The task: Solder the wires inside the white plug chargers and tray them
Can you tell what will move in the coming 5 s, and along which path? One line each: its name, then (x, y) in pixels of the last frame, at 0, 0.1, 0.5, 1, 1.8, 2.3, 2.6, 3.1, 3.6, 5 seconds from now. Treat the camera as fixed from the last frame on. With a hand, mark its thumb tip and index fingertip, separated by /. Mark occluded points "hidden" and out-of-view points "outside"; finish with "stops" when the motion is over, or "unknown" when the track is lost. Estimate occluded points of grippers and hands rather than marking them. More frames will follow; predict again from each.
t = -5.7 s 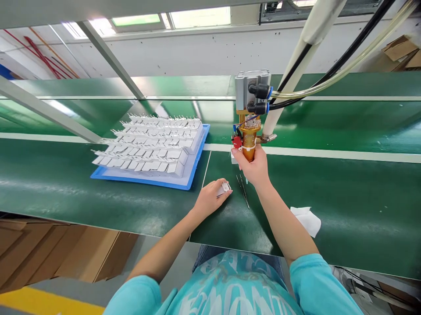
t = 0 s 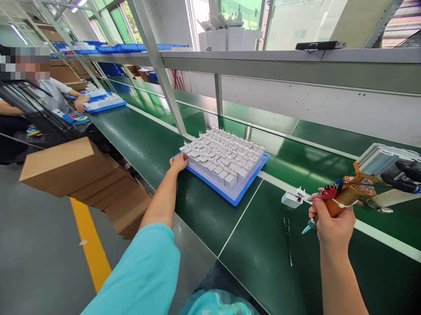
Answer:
gold pneumatic dispenser gun: (349, 192) (349, 190) (355, 190) (349, 188) (312, 198) (307, 198) (309, 199) (311, 201) (312, 203) (333, 199)
white plug charger: (292, 199) (292, 199) (292, 199) (287, 201) (269, 234) (268, 234) (268, 233) (269, 234) (271, 246) (270, 228)
left hand: (186, 161)/(187, 160) (186, 161)/(186, 159) (237, 177)/(237, 170) (288, 209)/(288, 198) (273, 242)/(270, 228) (275, 242)/(274, 230) (275, 244)/(273, 230) (276, 244)/(273, 233) (280, 257)/(285, 237) (272, 228)/(267, 220)
right hand: (312, 195)/(314, 198) (312, 194)/(314, 197) (322, 194)/(323, 195) (322, 197)/(322, 197) (281, 202)/(296, 209) (278, 202)/(291, 206) (286, 205)/(295, 196) (280, 204)/(291, 207) (276, 207)/(293, 211) (297, 199)/(308, 198)

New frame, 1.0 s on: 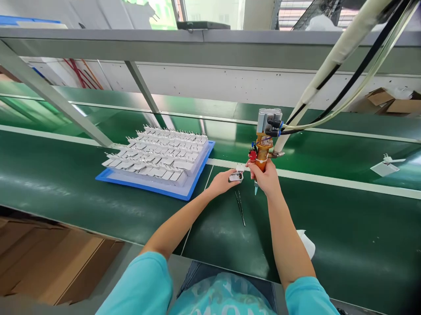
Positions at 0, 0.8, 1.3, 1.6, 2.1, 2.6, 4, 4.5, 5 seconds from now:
gold pneumatic dispenser gun: (263, 149) (238, 167) (235, 168) (237, 168) (238, 169) (236, 170) (250, 162) stops
white plug charger: (236, 176) (224, 210) (221, 210) (221, 210) (222, 210) (227, 219) (221, 204) (223, 204) (225, 203)
left hand: (239, 183)/(238, 173) (230, 214)/(226, 204) (229, 214)/(228, 204) (230, 215)/(228, 205) (231, 215)/(228, 207) (236, 223)/(238, 206) (224, 204)/(221, 199) (227, 213)/(225, 202) (231, 202)/(229, 195)
right hand: (248, 163)/(251, 162) (213, 179)/(229, 180) (213, 180)/(225, 179) (220, 180)/(226, 170) (214, 182)/(225, 180) (210, 185)/(225, 183) (227, 171)/(237, 168) (229, 170)/(238, 168) (229, 171)/(238, 173)

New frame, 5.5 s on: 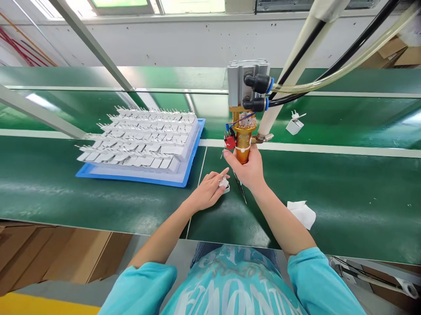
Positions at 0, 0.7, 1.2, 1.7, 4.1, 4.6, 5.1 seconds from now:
white plug charger: (224, 185) (226, 187) (211, 176) (167, 162) (176, 164) (175, 164) hidden
left hand: (224, 187)/(231, 177) (230, 191)/(228, 180) (209, 163)/(216, 166) (187, 160)/(178, 155) (185, 168)/(173, 156) (186, 164)/(168, 148) (209, 143)/(199, 124)

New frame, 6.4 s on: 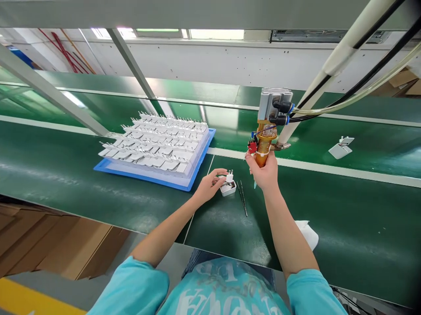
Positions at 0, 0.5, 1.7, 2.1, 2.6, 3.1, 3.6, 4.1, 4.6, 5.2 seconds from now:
gold pneumatic dispenser gun: (264, 144) (253, 153) (247, 160) (246, 161) (240, 167) (247, 164) (250, 160) (250, 163) stops
white plug charger: (228, 186) (232, 191) (231, 199) (232, 200) (234, 210) (235, 206) (237, 201) (237, 204) stops
left hand: (226, 178)/(228, 172) (235, 198)/(231, 192) (237, 205)/(237, 194) (239, 207)/(239, 198) (245, 212)/(248, 197) (245, 210)/(244, 192) (243, 206)/(242, 196) (248, 211)/(245, 193) (249, 213)/(245, 190) (249, 213)/(245, 194)
right hand: (246, 154)/(253, 154) (229, 165)/(240, 168) (225, 170)/(239, 181) (219, 172)/(236, 183) (215, 176)/(233, 189) (217, 177)/(230, 178) (227, 175)/(234, 176) (220, 177)/(230, 178) (216, 179)/(226, 180) (221, 177)/(228, 182)

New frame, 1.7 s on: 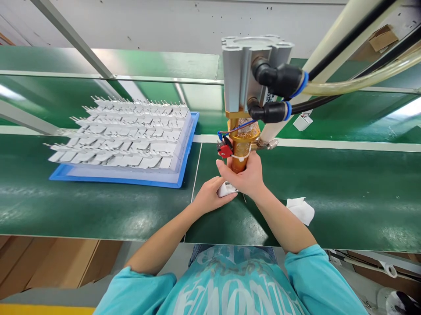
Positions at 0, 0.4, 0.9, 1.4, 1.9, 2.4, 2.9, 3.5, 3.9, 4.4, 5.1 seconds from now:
gold pneumatic dispenser gun: (241, 147) (241, 148) (235, 156) (242, 151) (246, 147) (246, 150) (245, 156) (247, 152) (250, 144) (258, 132) (254, 133)
white plug charger: (227, 189) (229, 190) (232, 200) (232, 195) (233, 190) (234, 192) (232, 197) (233, 194) (222, 179) (220, 182) (219, 176)
left hand: (234, 193)/(232, 182) (236, 194)/(234, 185) (243, 199)/(245, 183) (242, 197)/(240, 179) (241, 193)/(237, 183) (245, 197)/(241, 180) (247, 199)/(240, 177) (247, 199)/(241, 181) (232, 185)/(226, 181) (226, 183)/(222, 179) (224, 175)/(224, 165)
right hand: (217, 161)/(234, 172) (210, 165)/(232, 174) (206, 171)/(230, 182) (209, 171)/(224, 171) (220, 169)/(228, 167) (213, 171)/(224, 170) (208, 174)/(220, 173) (214, 171)/(222, 174) (227, 162)/(231, 162) (231, 147)/(241, 148) (229, 147)/(237, 150)

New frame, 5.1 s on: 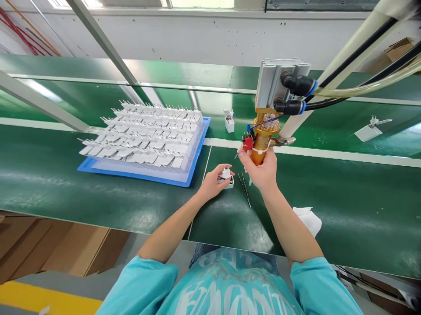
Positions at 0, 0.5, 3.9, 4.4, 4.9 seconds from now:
white plug charger: (230, 123) (230, 123) hidden (235, 186) (232, 180)
right hand: (238, 151)/(246, 154) (239, 151)/(242, 153) (248, 150)/(247, 144) (249, 145)/(254, 146) (245, 151)/(252, 152)

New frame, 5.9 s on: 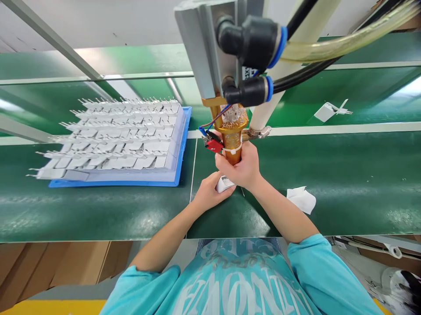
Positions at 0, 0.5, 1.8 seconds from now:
gold pneumatic dispenser gun: (232, 138) (233, 139) (229, 147)
white plug charger: (224, 184) (226, 184) (231, 193)
left hand: (233, 187)/(230, 180) (234, 187)/(231, 181) (242, 193)/(240, 176)
right hand: (216, 155)/(220, 154) (213, 155)/(226, 160) (209, 164)/(220, 168)

